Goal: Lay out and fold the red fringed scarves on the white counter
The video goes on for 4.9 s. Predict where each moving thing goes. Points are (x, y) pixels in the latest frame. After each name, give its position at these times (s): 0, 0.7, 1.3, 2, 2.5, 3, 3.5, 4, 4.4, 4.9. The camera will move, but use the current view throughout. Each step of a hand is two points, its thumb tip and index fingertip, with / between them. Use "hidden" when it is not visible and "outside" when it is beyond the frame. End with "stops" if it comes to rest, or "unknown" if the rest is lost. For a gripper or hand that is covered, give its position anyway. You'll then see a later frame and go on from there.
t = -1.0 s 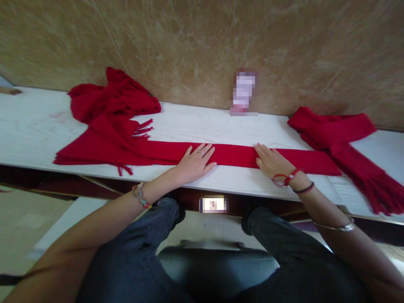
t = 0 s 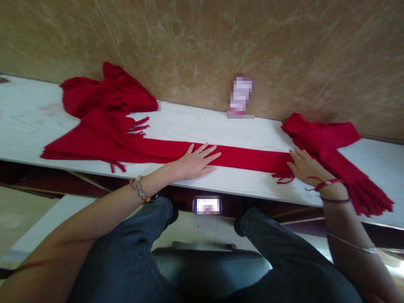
red fringed scarf: (177, 151) (177, 151) (181, 152) (181, 151) (181, 151) (181, 151) (185, 149) (182, 150) (182, 151) (219, 137)
left hand: (215, 168)/(219, 154) (232, 171)/(240, 165) (233, 171)/(240, 163) (231, 172)/(239, 167) (231, 173)/(240, 169) (233, 173)/(240, 165) (235, 156)/(238, 149) (239, 152)/(240, 150) (239, 151)/(237, 151) (269, 118)/(272, 119)

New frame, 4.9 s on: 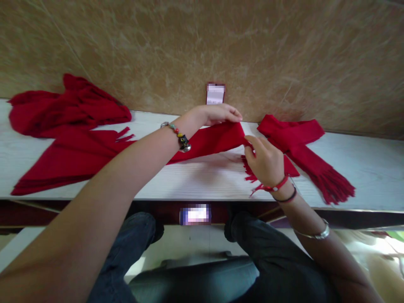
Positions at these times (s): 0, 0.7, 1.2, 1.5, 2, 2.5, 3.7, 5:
red fringed scarf: (193, 145) (207, 162) (194, 155) (187, 155) (184, 158) (186, 147) (177, 161) (173, 159)
left hand: (239, 123)/(244, 123) (294, 161)/(282, 141) (231, 166)/(236, 147) (180, 162)/(180, 142) (173, 168)/(183, 161) (175, 145)/(181, 144) (209, 162)/(224, 153) (217, 159)/(241, 157)
right hand: (249, 146)/(243, 139) (295, 163)/(287, 149) (256, 161)/(249, 147) (260, 159)/(250, 147) (246, 160)/(237, 149) (254, 155)/(246, 141) (256, 162)/(244, 153) (268, 165)/(254, 154)

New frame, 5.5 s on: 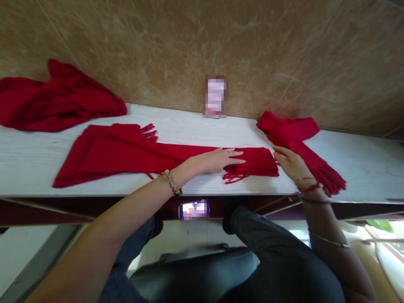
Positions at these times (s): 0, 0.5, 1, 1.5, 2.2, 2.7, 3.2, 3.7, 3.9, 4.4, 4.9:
left hand: (220, 163)/(245, 163) (224, 167)/(249, 165) (234, 164)/(255, 163) (234, 167)/(257, 164) (247, 169)/(259, 165) (252, 175)/(258, 163) (251, 177)/(259, 166) (253, 175)/(260, 165) (234, 161)/(239, 149) (172, 159)/(176, 145) (132, 135)/(124, 125)
right hand: (270, 156)/(267, 150) (273, 150)/(271, 143) (276, 152)/(271, 144) (276, 155)/(273, 146) (277, 155)/(272, 149) (277, 149)/(272, 140) (278, 152)/(274, 142) (278, 153)/(274, 144) (254, 149)/(251, 140) (207, 161)/(203, 152) (216, 155)/(211, 147)

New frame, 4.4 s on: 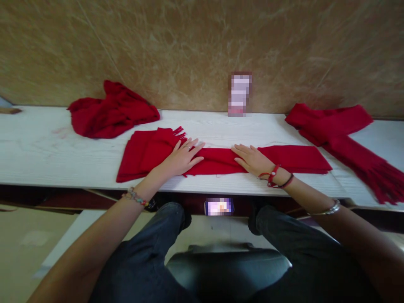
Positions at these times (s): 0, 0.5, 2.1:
red fringed scarf: (211, 161) (210, 156) (203, 161)
left hand: (202, 157)/(204, 144) (167, 137)/(160, 129) (165, 157)/(170, 151)
right hand: (234, 159)/(230, 150) (243, 153)/(237, 145) (247, 157)/(235, 153)

